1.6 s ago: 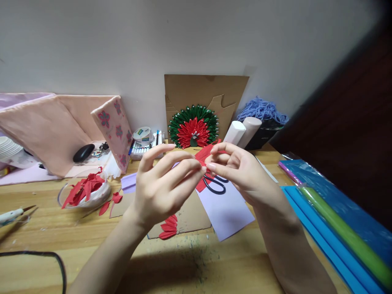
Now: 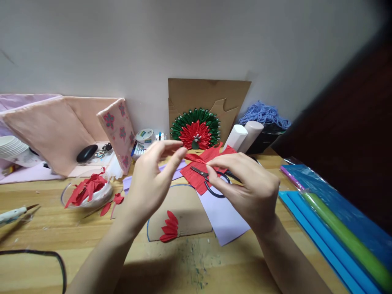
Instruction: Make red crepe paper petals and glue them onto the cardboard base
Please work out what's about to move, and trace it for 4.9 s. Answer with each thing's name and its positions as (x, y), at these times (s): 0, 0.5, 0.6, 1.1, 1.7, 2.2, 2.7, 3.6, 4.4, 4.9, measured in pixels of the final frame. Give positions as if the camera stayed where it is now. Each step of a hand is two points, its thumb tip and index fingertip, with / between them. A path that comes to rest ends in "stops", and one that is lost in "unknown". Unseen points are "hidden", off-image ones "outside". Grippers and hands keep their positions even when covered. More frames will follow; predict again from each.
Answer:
red crepe paper petal: (198, 161) (195, 160) (195, 161) (198, 166) (200, 164) (200, 161) (200, 158) (193, 159) (194, 157) (197, 183)
left hand: (191, 155)/(190, 149) (189, 154)/(195, 161) (189, 153)/(194, 163) (197, 168)/(197, 160) (194, 165)/(199, 163) (195, 166)/(200, 161) (198, 163)/(197, 157) (201, 166)/(202, 170) (200, 164)/(198, 167) (197, 181)/(196, 180)
right hand: (213, 168)/(207, 170) (211, 168)/(208, 171) (210, 169)/(208, 171) (208, 167)/(208, 168) (207, 168)/(207, 167) (209, 169)/(205, 163) (209, 164)/(210, 159) (211, 178)/(204, 175) (203, 160)/(205, 161) (200, 187)/(199, 184)

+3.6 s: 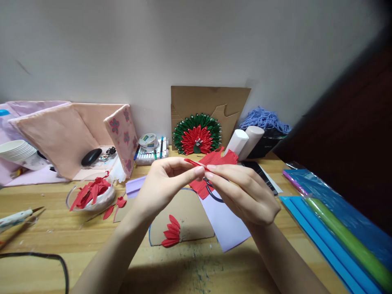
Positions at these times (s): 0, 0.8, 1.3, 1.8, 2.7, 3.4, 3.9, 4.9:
red crepe paper petal: (195, 163) (196, 161) (199, 187) (178, 205) (175, 213) (178, 221) stops
left hand: (203, 171)/(204, 174) (202, 168)/(200, 172) (199, 185)/(198, 184) (178, 205)/(179, 202) (171, 209)/(175, 207) (176, 215)/(180, 217) (177, 215)/(181, 217) (175, 212)/(177, 213)
right hand: (213, 183)/(206, 179) (205, 164)/(207, 166) (202, 191)/(201, 188) (182, 207)/(181, 203) (180, 217)/(180, 216) (185, 223)/(182, 224) (185, 225)/(183, 224) (185, 224)/(183, 228)

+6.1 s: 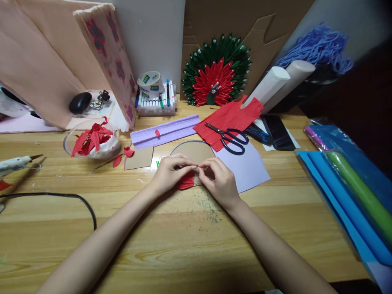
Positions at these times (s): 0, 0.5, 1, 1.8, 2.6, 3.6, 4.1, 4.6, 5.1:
red crepe paper petal: (196, 167) (196, 166) (193, 163) (191, 163) (194, 165) (196, 166) (197, 166) (198, 166) (201, 160)
left hand: (195, 167)/(199, 167) (196, 168)/(198, 165) (199, 168)/(196, 156) (199, 163)/(192, 156) (202, 169)/(199, 164) (202, 169)/(200, 166) (200, 168)/(201, 167) (200, 169)/(202, 168) (202, 163)/(198, 163)
right hand: (201, 169)/(199, 169) (201, 170)/(199, 169) (202, 169)/(202, 167) (202, 171)/(200, 167) (205, 168)/(201, 168) (205, 170)/(203, 169) (204, 170)/(203, 170) (206, 171)/(205, 170) (210, 169)/(209, 169)

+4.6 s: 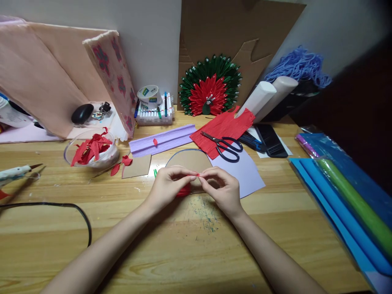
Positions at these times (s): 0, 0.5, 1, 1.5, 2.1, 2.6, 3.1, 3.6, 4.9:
left hand: (196, 177)/(198, 176) (198, 172)/(194, 171) (200, 175)/(195, 181) (200, 177)/(195, 175) (192, 172)/(190, 168) (197, 178)/(197, 173) stops

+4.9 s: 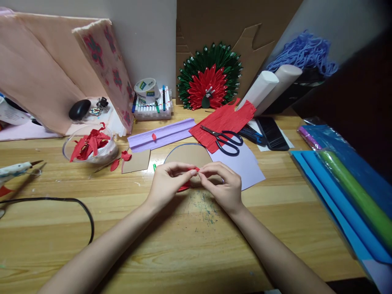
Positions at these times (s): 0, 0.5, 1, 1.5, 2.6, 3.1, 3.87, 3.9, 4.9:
red crepe paper petal: (195, 169) (194, 168) (194, 171) (195, 170) (192, 171) (191, 169) (188, 167) (188, 167) (194, 173)
left hand: (198, 172)/(195, 168) (198, 172)/(196, 167) (195, 170)/(194, 166) (192, 172)/(196, 171) (186, 169)/(189, 171) (189, 165)/(187, 159) (194, 170)/(190, 162) (194, 171)/(190, 162) (194, 172)/(195, 170)

